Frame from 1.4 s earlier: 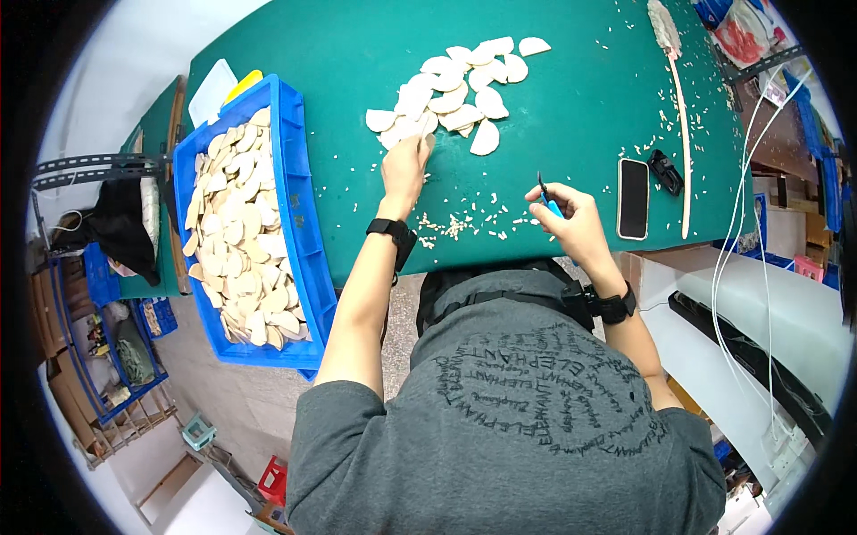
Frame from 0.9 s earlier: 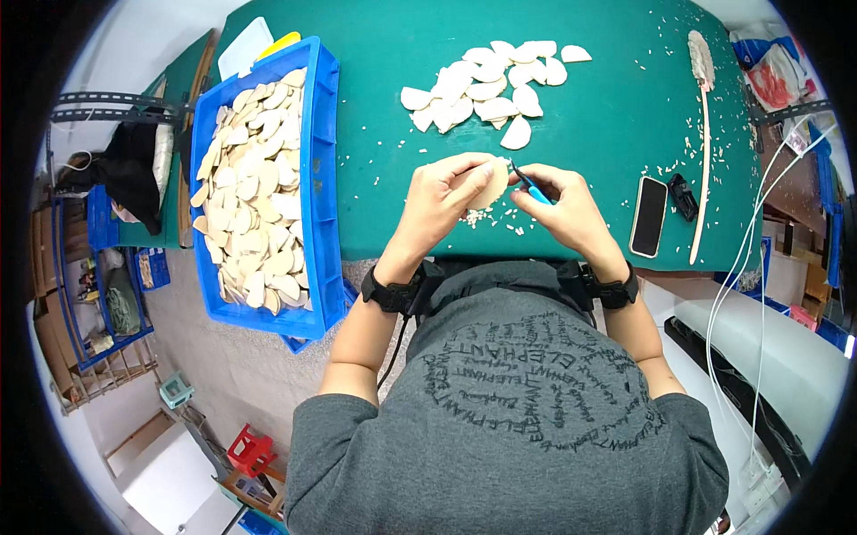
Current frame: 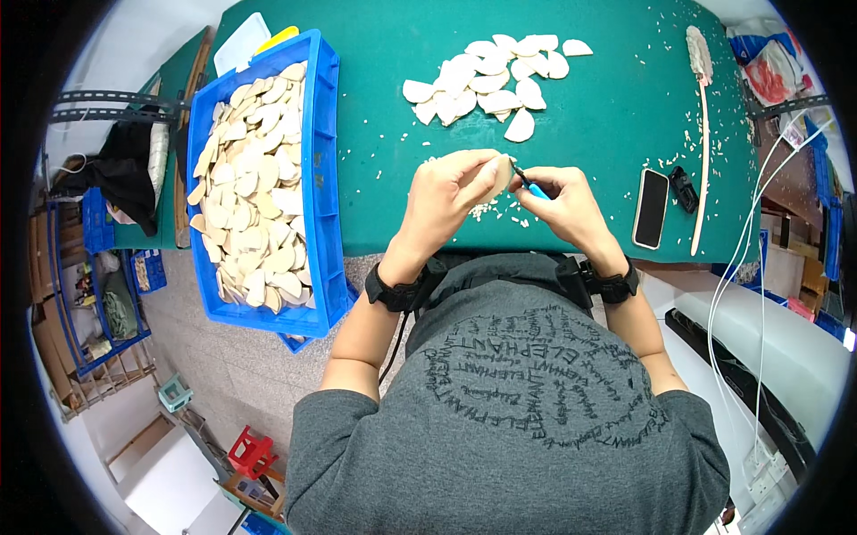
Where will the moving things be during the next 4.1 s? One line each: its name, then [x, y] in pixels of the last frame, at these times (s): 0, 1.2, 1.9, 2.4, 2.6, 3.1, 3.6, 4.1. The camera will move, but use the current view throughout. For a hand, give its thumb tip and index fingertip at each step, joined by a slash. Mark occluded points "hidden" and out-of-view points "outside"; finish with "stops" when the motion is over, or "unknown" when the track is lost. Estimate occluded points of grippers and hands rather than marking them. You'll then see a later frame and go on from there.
blue-handled cutters: [532, 186] [587, 177] [549, 171] [550, 162] [562, 166] [588, 181] [556, 162] [539, 169]
half-round wooden piece: [520, 126] [535, 147] [503, 158] [472, 161] [291, 147] hidden hidden hidden
half-round wooden piece: [499, 102] [499, 102] [499, 102] [499, 102] [499, 102] [501, 98] [518, 149] [501, 161]
left hand: [498, 167]/[498, 158] [542, 145]/[541, 135] [510, 159]/[508, 141] [475, 161]/[473, 147] [297, 145]/[275, 138] [507, 109]/[508, 91] [521, 136]/[525, 134] [507, 150]/[508, 144]
right hand: [519, 191]/[513, 184] [574, 179]/[571, 170] [535, 176]/[531, 170] [531, 168]/[527, 167] [545, 170]/[540, 165] [573, 180]/[570, 174] [543, 165]/[540, 152] [527, 174]/[523, 161]

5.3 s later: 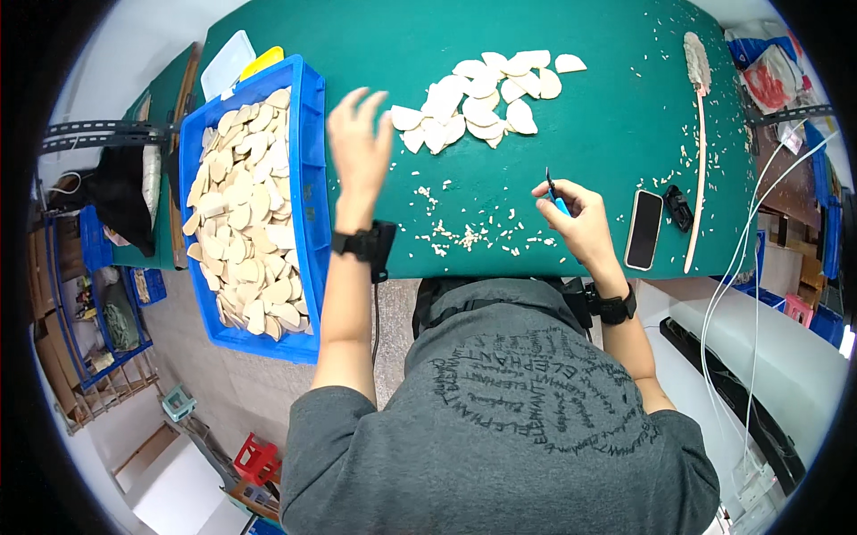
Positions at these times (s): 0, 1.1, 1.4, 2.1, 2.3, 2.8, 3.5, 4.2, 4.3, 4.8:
blue-handled cutters: [556, 198] [528, 204] [523, 205] [550, 194] [564, 196] [569, 200] [524, 201] [511, 201] [512, 206] [545, 236]
half-round wooden piece: [479, 112] [482, 196] [477, 202] [367, 187] hidden hidden hidden hidden hidden hidden
half-round wooden piece: [486, 128] [486, 128] [486, 128] [486, 128] [486, 128] [504, 143] [480, 198] [332, 194] hidden hidden
left hand: [388, 116]/[380, 94] [499, 195]/[495, 173] [497, 201]/[491, 177] [373, 179]/[367, 159] [329, 134]/[300, 119] [508, 143]/[504, 133] [484, 190]/[484, 170] [325, 188]/[323, 172] [266, 182]/[251, 170] [464, 110]/[447, 97]
right hand: [540, 204]/[538, 198] [512, 208]/[507, 194] [509, 210]/[504, 199] [533, 201]/[530, 195] [548, 201]/[544, 196] [556, 203]/[555, 192] [511, 206]/[506, 193] [490, 206]/[489, 202] [490, 209]/[489, 204] [526, 232]/[527, 224]

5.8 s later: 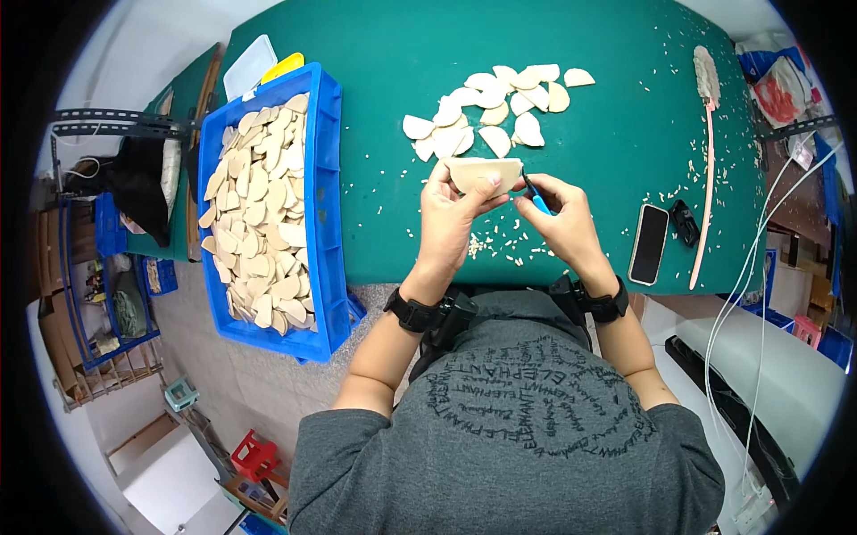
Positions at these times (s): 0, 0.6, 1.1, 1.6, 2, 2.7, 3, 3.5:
blue-handled cutters: [536, 198] [529, 196] [515, 182] [515, 204] [494, 202] [470, 198] [469, 194] [489, 182]
half-round wooden piece: [485, 174] [479, 180] [385, 167] hidden hidden hidden hidden hidden
half-round wooden piece: hidden hidden hidden [448, 134] [450, 171] [417, 176] [414, 174] [344, 156]
left hand: [495, 175]/[480, 160] [490, 178]/[472, 168] [385, 166]/[378, 157] [449, 143]/[441, 121] [442, 166]/[438, 151] [412, 177]/[396, 160] [415, 177]/[394, 164] [330, 160]/[316, 154]
right hand: [518, 200]/[516, 187] [514, 199]/[510, 191] [494, 184]/[491, 180] [495, 203]/[494, 196] [475, 203]/[479, 194] [447, 201]/[449, 191] [450, 198]/[451, 193] [467, 184]/[463, 182]

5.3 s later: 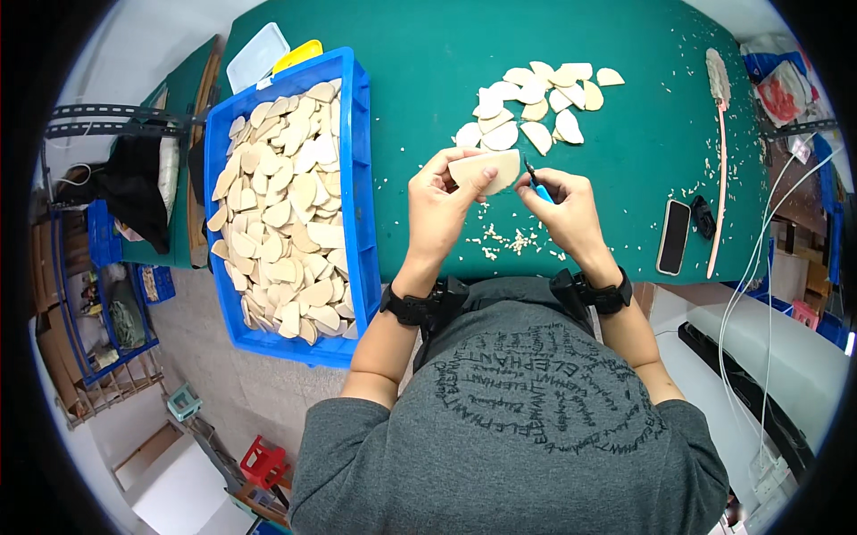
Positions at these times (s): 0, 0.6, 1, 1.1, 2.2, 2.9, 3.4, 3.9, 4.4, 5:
blue-handled cutters: [538, 187] [578, 195] [572, 189] [565, 186] [564, 181] [590, 206] [560, 188] [559, 195] [556, 196] [566, 187]
half-round wooden piece: [487, 104] [489, 103] [512, 145] [517, 164] [416, 151] hidden hidden hidden hidden hidden
half-round wooden piece: hidden hidden [498, 117] [498, 117] [498, 117] [497, 116] [518, 170] [517, 183] [517, 186] [495, 184]
left hand: [490, 166]/[480, 154] [496, 107]/[470, 99] [514, 144]/[515, 134] [517, 165]/[518, 150] [414, 154]/[409, 136] [499, 126]/[487, 119] [521, 167]/[518, 152] [519, 177]/[519, 159] [521, 178]/[518, 161] [496, 170]/[495, 161]
right hand: [523, 190]/[522, 188] [560, 193]/[559, 191] [556, 189]/[555, 181] [547, 186]/[546, 174] [542, 182]/[539, 181] [573, 202]/[572, 198] [541, 190]/[540, 184] [541, 199]/[538, 189] [537, 200]/[535, 194] [545, 192]/[542, 191]

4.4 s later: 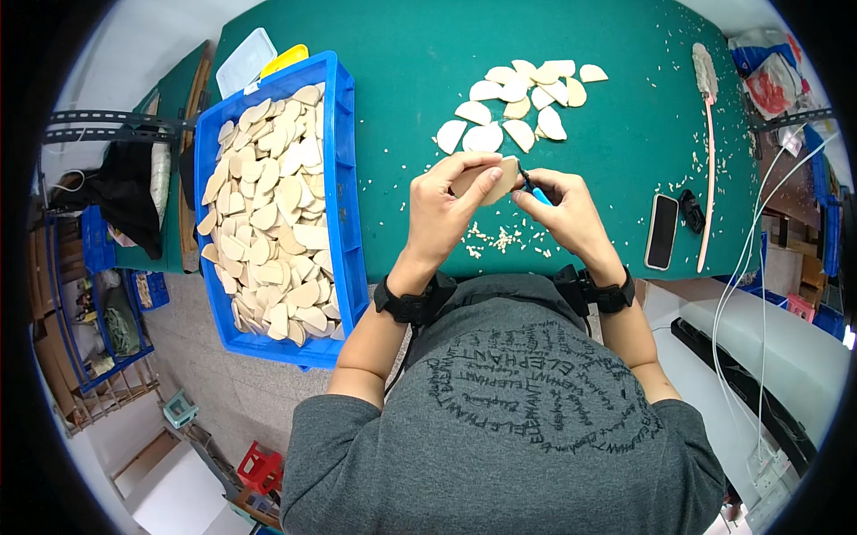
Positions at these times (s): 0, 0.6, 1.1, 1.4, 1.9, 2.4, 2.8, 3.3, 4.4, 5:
blue-handled cutters: [536, 191] [544, 181] [560, 193] [567, 203] [532, 191] [527, 190] [535, 181] [601, 212] [613, 203] [533, 207]
half-round wooden piece: [491, 181] [469, 180] hidden hidden hidden hidden hidden hidden hidden hidden
half-round wooden piece: [485, 138] [485, 138] [485, 138] [499, 151] [492, 183] [487, 184] [394, 171] hidden hidden hidden
half-round wooden piece: hidden hidden hidden hidden [476, 138] [476, 138] [476, 138] [478, 140] [485, 183] [488, 194]
left hand: [497, 173]/[494, 157] [472, 167]/[472, 157] [478, 130]/[460, 113] [507, 147]/[502, 137] [496, 173]/[496, 161] [487, 178]/[487, 162] [389, 160]/[388, 151] [482, 152]/[477, 120] [497, 175]/[495, 161] [501, 186]/[501, 169]
right hand: [515, 196]/[514, 189] [524, 187]/[521, 187] [540, 198]/[539, 193] [550, 204]/[549, 197] [515, 196]/[514, 181] [515, 196]/[513, 187] [517, 187]/[516, 185] [594, 210]/[602, 204] [594, 196]/[595, 196] [509, 211]/[507, 210]

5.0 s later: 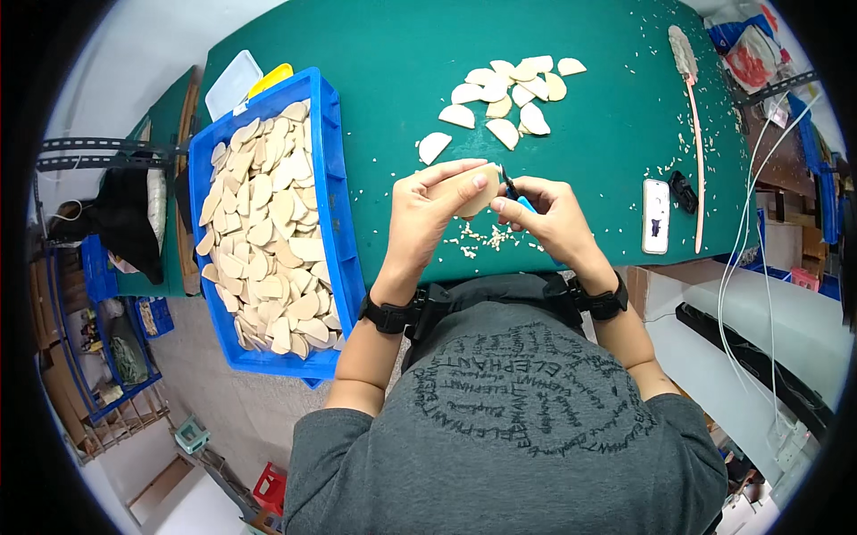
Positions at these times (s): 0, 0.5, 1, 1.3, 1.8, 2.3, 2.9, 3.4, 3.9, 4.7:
blue-handled cutters: [518, 198] [515, 193] [511, 195] [528, 183] [540, 195] [510, 189] [508, 193] [511, 180] [548, 185] [524, 181]
half-round wooden piece: [474, 190] [473, 189] [465, 188] [258, 202] hidden hidden hidden hidden hidden hidden
half-round wooden piece: [433, 147] [433, 147] [433, 147] [433, 147] [439, 144] [458, 188] [466, 187] [436, 183] hidden hidden
half-round wooden piece: [457, 116] [457, 116] [457, 116] [457, 116] [457, 116] [457, 116] [457, 116] [457, 116] [459, 117] [478, 176]
left hand: [484, 178]/[483, 164] [481, 178]/[480, 164] [468, 176]/[467, 166] [280, 188]/[263, 181] [447, 153]/[439, 148] [467, 176]/[467, 166] [470, 179]/[466, 165] [430, 174]/[427, 164] [457, 121]/[443, 104] [487, 171]/[483, 153]
right hand: [495, 203]/[494, 204] [494, 201]/[500, 203] [496, 201]/[496, 205] [506, 189]/[508, 192] [520, 199]/[521, 201] [490, 196]/[488, 195] [494, 201]/[494, 200] [494, 188]/[492, 193] [531, 188]/[531, 188] [508, 188]/[506, 186]

